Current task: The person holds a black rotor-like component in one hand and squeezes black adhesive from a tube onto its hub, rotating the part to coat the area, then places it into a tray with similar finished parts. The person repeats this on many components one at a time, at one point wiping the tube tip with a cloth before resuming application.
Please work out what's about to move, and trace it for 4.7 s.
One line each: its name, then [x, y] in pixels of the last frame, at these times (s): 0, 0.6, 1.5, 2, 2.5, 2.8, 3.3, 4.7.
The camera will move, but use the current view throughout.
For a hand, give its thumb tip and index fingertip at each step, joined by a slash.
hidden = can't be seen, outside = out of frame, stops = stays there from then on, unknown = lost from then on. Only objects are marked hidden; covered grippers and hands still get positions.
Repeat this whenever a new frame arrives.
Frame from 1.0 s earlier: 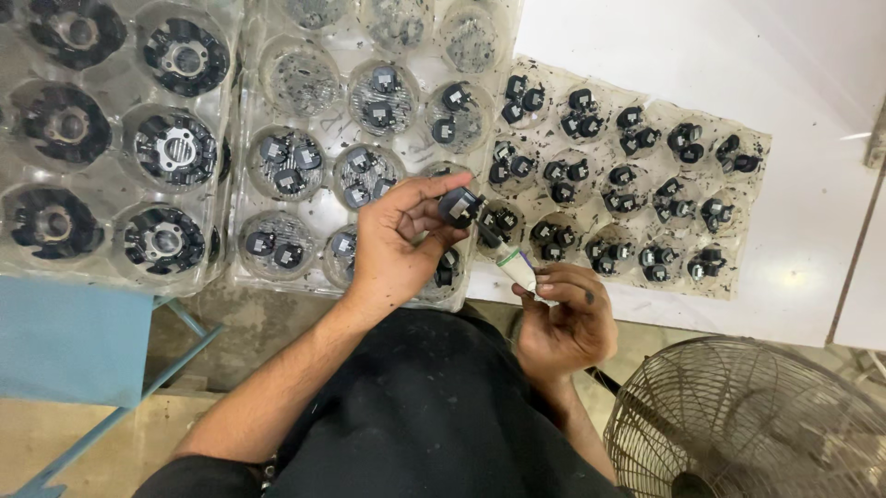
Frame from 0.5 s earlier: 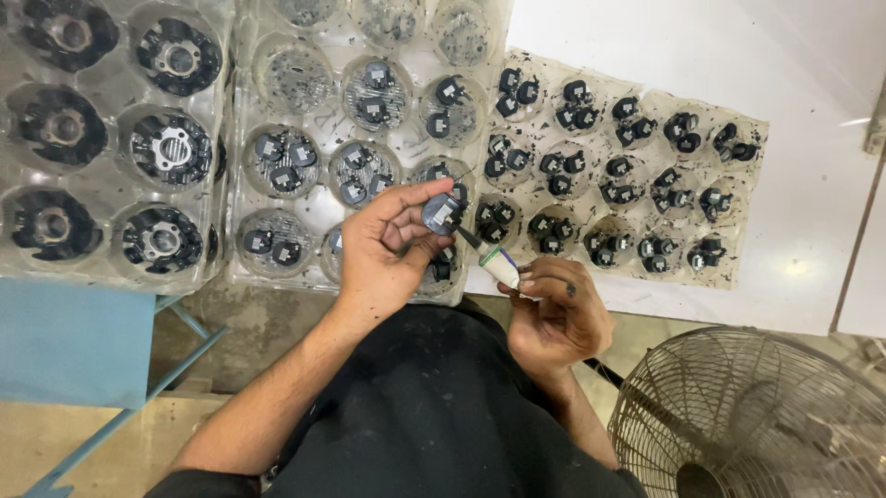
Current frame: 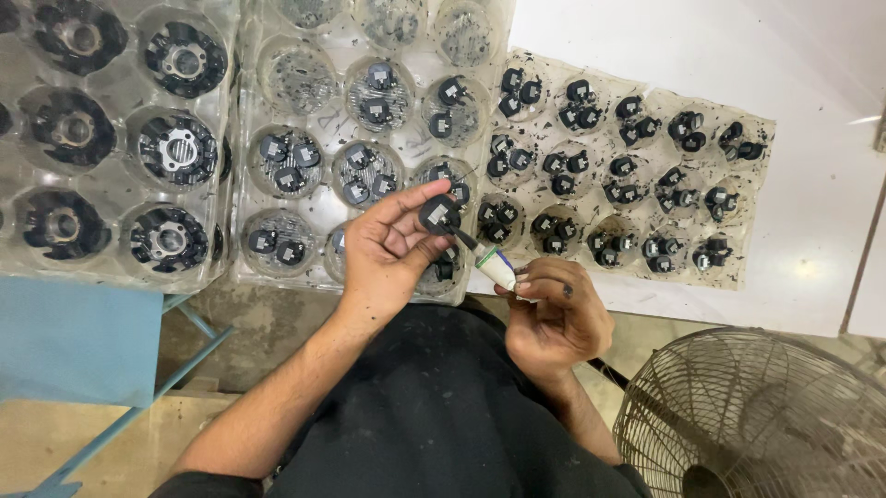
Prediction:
white adhesive tube with black nozzle: [496, 267] [511, 262] [518, 248] [569, 251] [582, 251] [564, 236] [549, 231] [535, 279]
small black rotor-like component: [439, 214] [463, 229] [452, 191] [469, 125] stops
small black rotor-like component: hidden [437, 200] [437, 200] [437, 200] [437, 200] [433, 200] [433, 201] [480, 221]
left hand: [446, 241]/[442, 186] [457, 244]/[472, 211] [435, 212]/[432, 175] [458, 139]/[465, 112] [448, 159]/[450, 136] [435, 220]/[418, 185] [440, 216]/[437, 182] [482, 248]/[487, 192]
right hand: [510, 278]/[528, 287] [521, 275]/[544, 284] [528, 267]/[552, 267] [574, 277]/[600, 275] [586, 270]/[613, 272] [572, 255]/[601, 251] [557, 250]/[580, 234] [555, 293]/[572, 301]

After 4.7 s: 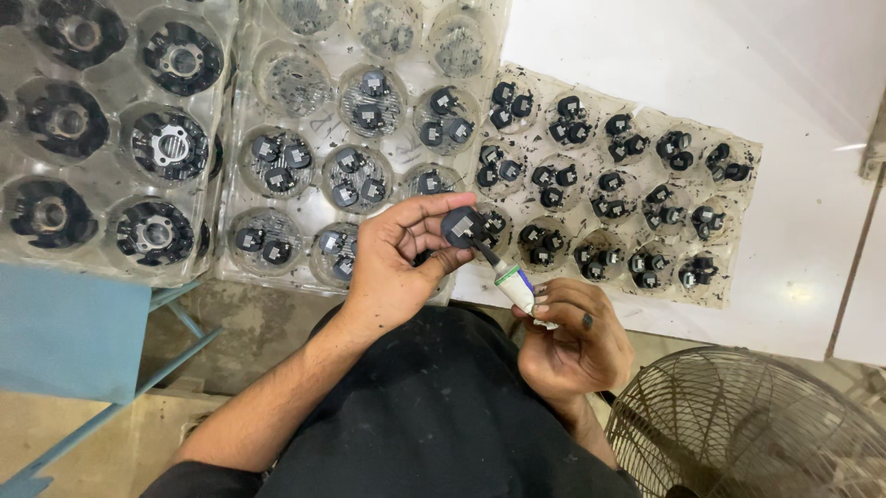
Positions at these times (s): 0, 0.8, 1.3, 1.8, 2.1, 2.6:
white adhesive tube with black nozzle: [515, 286] [536, 272] [525, 275] [535, 254] [540, 250] [534, 263]
small black rotor-like component: [462, 227] [476, 234] [477, 241] [431, 195] [407, 215] [415, 211]
left hand: [464, 254]/[471, 199] [466, 250]/[478, 214] [464, 251]/[482, 223] [434, 215]/[425, 175] [415, 230]/[404, 201] [426, 222]/[408, 204]
right hand: [535, 301]/[549, 309] [539, 283]/[570, 294] [539, 288]/[558, 294] [546, 269]/[573, 268] [551, 272]/[589, 254] [548, 282]/[580, 279]

